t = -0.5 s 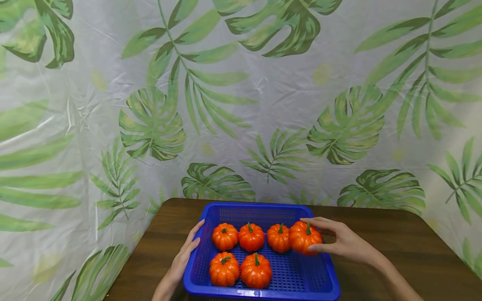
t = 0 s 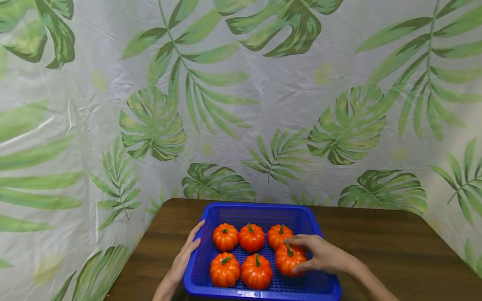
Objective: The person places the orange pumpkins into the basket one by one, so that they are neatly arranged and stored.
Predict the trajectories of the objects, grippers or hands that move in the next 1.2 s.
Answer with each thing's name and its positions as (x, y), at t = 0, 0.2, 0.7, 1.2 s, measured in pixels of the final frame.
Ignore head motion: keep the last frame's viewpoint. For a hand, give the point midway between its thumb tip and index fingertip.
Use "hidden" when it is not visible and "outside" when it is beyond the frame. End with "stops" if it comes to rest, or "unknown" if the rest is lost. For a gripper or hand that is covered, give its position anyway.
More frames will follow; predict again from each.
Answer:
small orange pumpkin: (291, 260) (288, 265) (286, 270) (286, 270)
right hand: (289, 254) (286, 260) stops

